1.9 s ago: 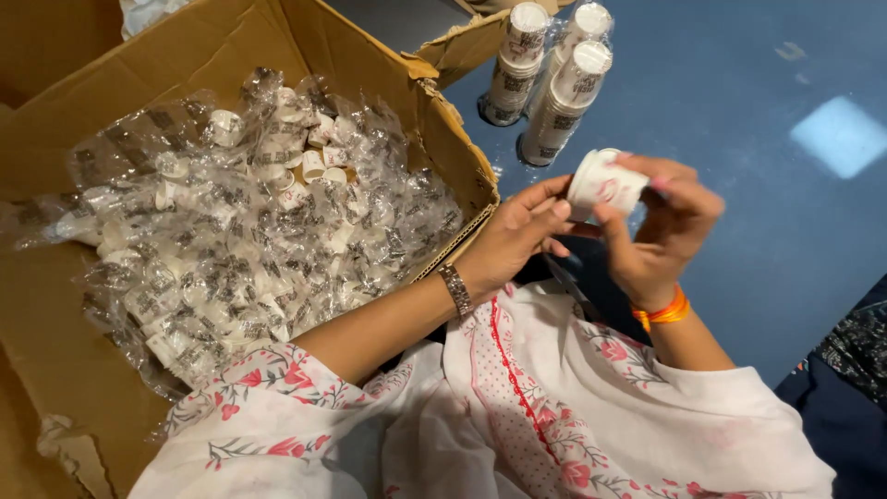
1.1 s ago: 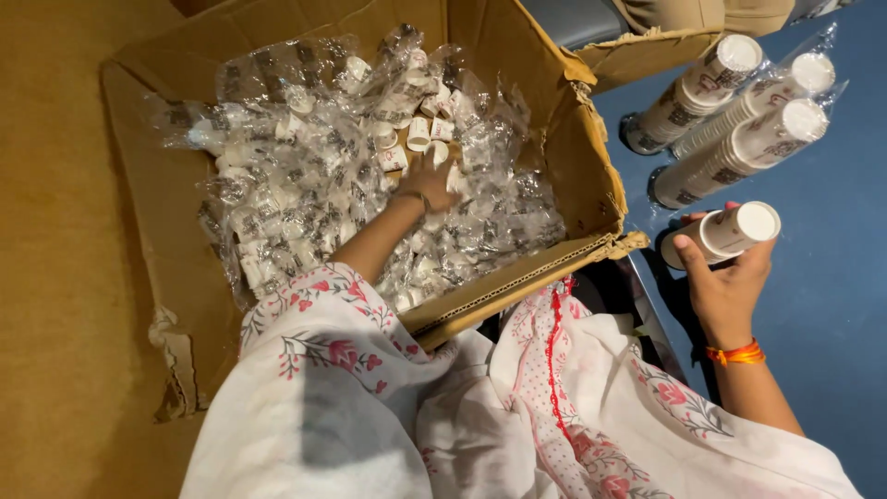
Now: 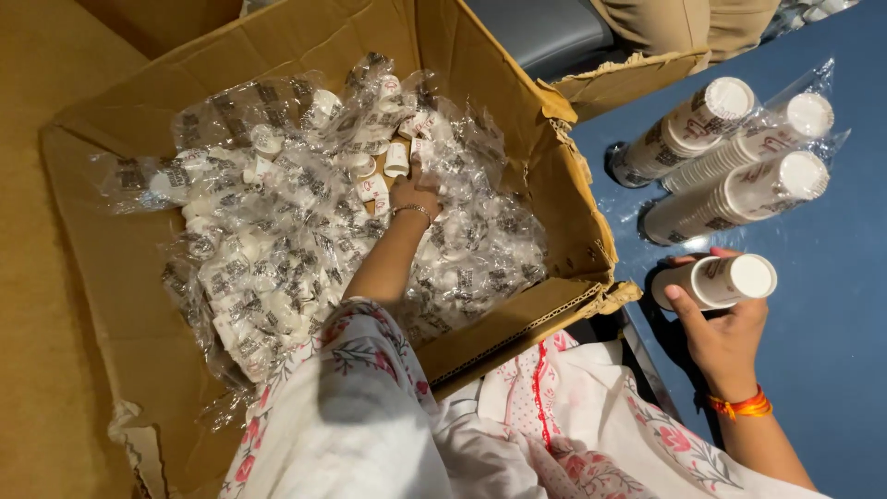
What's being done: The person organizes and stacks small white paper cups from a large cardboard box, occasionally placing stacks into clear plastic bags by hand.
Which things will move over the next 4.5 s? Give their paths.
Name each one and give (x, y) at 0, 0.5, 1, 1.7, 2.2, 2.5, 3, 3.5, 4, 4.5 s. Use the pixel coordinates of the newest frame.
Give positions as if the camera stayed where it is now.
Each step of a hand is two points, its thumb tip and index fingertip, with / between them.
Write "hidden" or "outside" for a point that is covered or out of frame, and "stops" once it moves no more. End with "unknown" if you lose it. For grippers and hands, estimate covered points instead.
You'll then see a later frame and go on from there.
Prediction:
tall stack of white paper cups: (712, 281) (708, 283) (707, 276) (706, 261) (752, 316) (752, 316) (752, 316) (752, 316) (757, 329) (765, 331)
white paper cup with red print: hidden hidden hidden hidden (842, 281) (792, 238) (780, 263) (779, 283) (766, 286) hidden
white paper cup with red print: hidden hidden hidden (493, 164) (758, 252) (707, 213) (688, 213) (700, 248) (697, 241) (755, 312)
white paper cup with red print: hidden hidden hidden (494, 120) (839, 217) (764, 178) (746, 208) (755, 237) (764, 239) (833, 309)
left hand: (427, 188)/(424, 170) (437, 201)/(409, 139) (416, 195)/(420, 180) (485, 157)/(486, 143) (773, 250)/(787, 240) (733, 217)/(748, 196) (702, 230)/(709, 211) (713, 251)/(716, 235) (706, 250)/(695, 246) (762, 316)/(766, 294)
right hand: (668, 287)/(708, 254) (664, 289)/(703, 252) (664, 283)/(698, 247) (678, 287)/(722, 242) (778, 294)/(847, 222) (777, 265)/(877, 241) (740, 274)/(822, 249) (733, 287)/(812, 280) (742, 279)/(789, 268) (783, 318)/outside

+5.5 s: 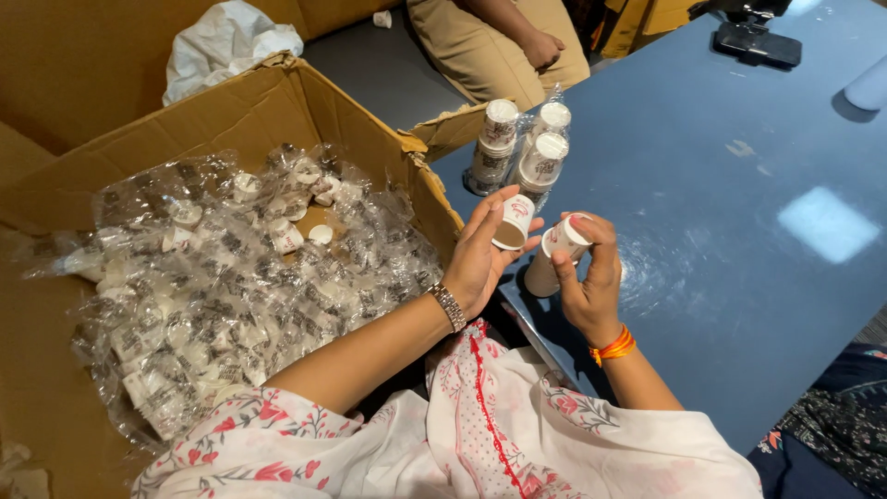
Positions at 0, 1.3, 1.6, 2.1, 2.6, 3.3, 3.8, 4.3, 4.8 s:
white paper cup with red print: (513, 222) (545, 241) (548, 239) (553, 236) (553, 237) hidden hidden hidden hidden
clear printed plastic sleeve: hidden hidden hidden hidden hidden (486, 302) (516, 322) (535, 255) (604, 176)
left hand: (498, 202)/(516, 187) (550, 277)/(534, 234) (543, 287)/(525, 244) (543, 287)/(521, 242) (420, 249)/(400, 199) (528, 235)/(517, 258) (517, 227)/(546, 205) (532, 245)/(537, 241) (529, 220)/(534, 224)
right hand: (555, 249)/(576, 221) (520, 281)/(545, 235) (518, 284)/(535, 242) (520, 287)/(533, 249) (512, 288)/(527, 256) (530, 291)/(536, 250) (592, 273)/(587, 267) (590, 251)/(580, 259) (571, 230)/(567, 207)

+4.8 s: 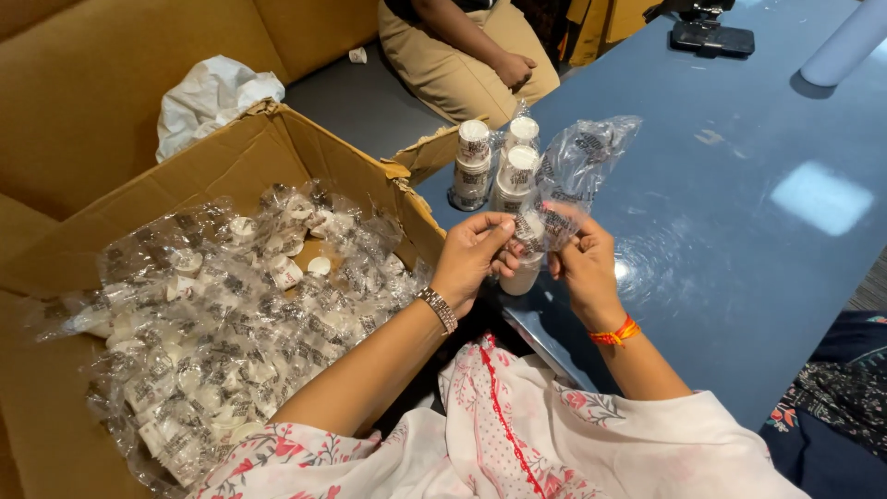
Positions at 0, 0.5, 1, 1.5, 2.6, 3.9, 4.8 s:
tall stack of white paper cups: (523, 258) (523, 258) (523, 258) (523, 258) (534, 258) (534, 257) (582, 251)
clear printed plastic sleeve: (575, 173) (574, 162) (476, 216) (484, 217) (510, 201) (542, 192) (632, 237)
left hand: (510, 224)/(516, 227) (509, 217)/(510, 206) (504, 246)/(509, 238) (502, 251)/(508, 258) (508, 255)/(507, 261) (512, 260)/(519, 267) (521, 252)/(523, 256)
right hand: (551, 229)/(545, 207) (549, 227)/(547, 201) (554, 234)/(554, 205) (555, 233)/(546, 217) (555, 237)/(541, 228) (546, 242)/(535, 240) (571, 248)/(551, 230)

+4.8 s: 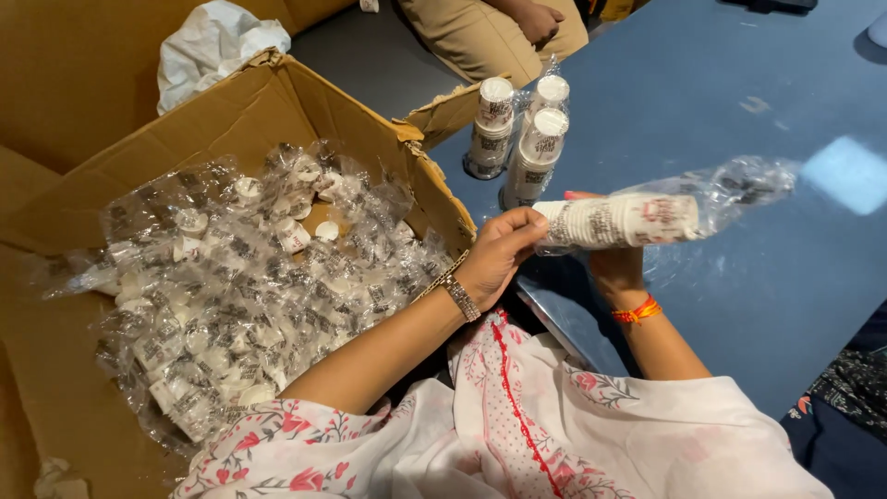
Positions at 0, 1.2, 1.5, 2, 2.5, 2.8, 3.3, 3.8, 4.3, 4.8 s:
tall stack of white paper cups: (613, 222) (582, 295) (590, 299) (566, 329) (549, 293) (552, 296) (558, 284) (572, 292) (580, 265) (626, 216)
clear printed plastic sleeve: (665, 208) (590, 306) (599, 311) (568, 334) (550, 296) (553, 298) (561, 288) (576, 296) (585, 269) (629, 216)
left hand: (543, 222)/(545, 226) (564, 247)/(558, 233) (553, 224)/(552, 219) (561, 228)/(570, 237) (561, 244)/(557, 238) (561, 248)/(547, 244) (534, 209)/(527, 208) (570, 237)/(553, 235) (534, 203)/(546, 214) (538, 209)/(538, 203)
right hand: (597, 219)/(576, 199) (571, 215)/(568, 202) (562, 218)/(569, 205) (554, 236)/(560, 220) (572, 216)/(581, 211) (568, 218)/(579, 211) (545, 243)/(543, 212) (569, 227)/(569, 236) (530, 254)/(558, 197) (585, 235)/(587, 194)

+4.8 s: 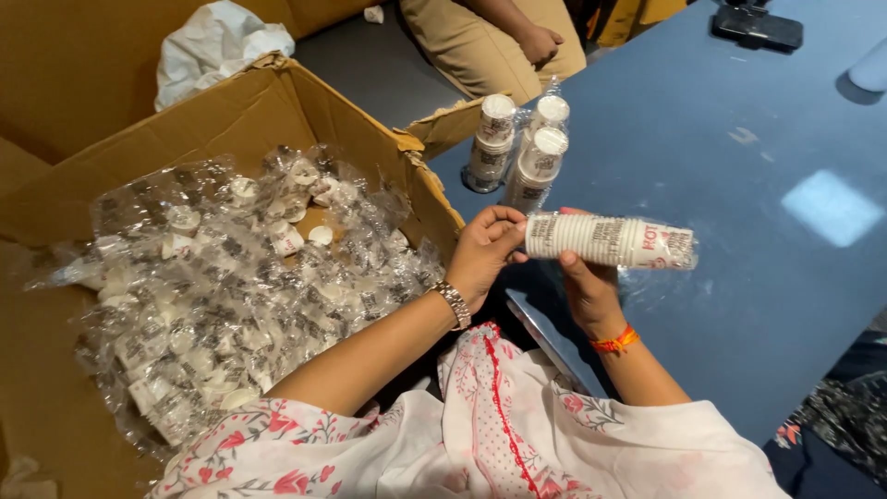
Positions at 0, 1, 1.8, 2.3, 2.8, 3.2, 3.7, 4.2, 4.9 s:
tall stack of white paper cups: (607, 240) (573, 215) (594, 233) stops
clear printed plastic sleeve: (610, 240) (575, 213) (596, 233) stops
left hand: (524, 226)/(524, 220) (542, 265)/(532, 209) (341, 232)/(343, 214) (286, 227)/(287, 213) (318, 192)/(297, 154) (297, 219)/(303, 197) (331, 244)/(341, 247) (319, 214)/(323, 208) (300, 161)/(316, 156)
right hand: (566, 255)/(570, 216) (542, 244)/(565, 224) (453, 256)/(447, 234) (345, 208)/(335, 190) (353, 222)/(342, 207) (359, 223)/(345, 201) (364, 263)/(341, 245) (332, 254)/(318, 232) (276, 192)/(267, 148)

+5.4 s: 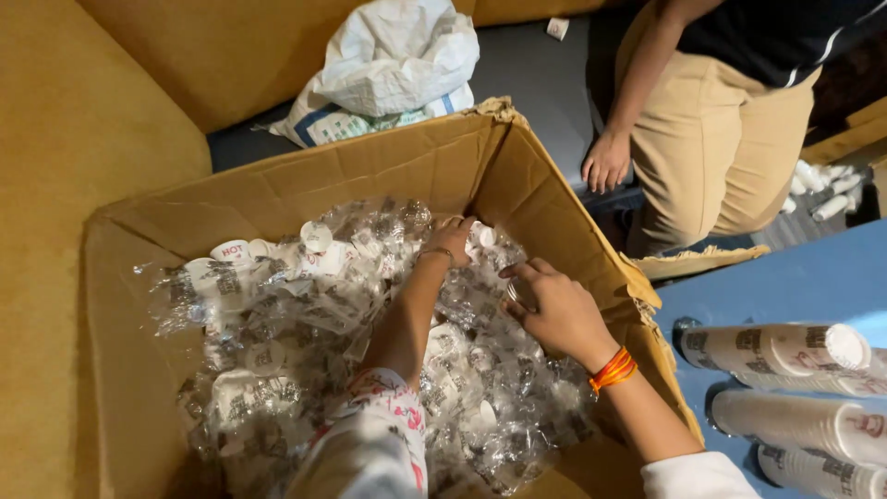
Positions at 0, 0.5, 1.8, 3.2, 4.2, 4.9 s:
short stack of white paper cups: (520, 292) (562, 287) outside outside outside outside
white paper cup: (478, 238) (482, 245) outside outside hidden hidden
crumpled clear plastic sleeve: hidden (477, 312) outside outside (536, 359) hidden
left hand: (463, 259)/(472, 217) (493, 266)/(479, 240) outside outside/(826, 444) (569, 360)/(579, 343) (523, 436)/(548, 339)
right hand: (507, 304)/(507, 274) (543, 300)/(552, 264) outside outside outside/(840, 498) outside/(813, 488)

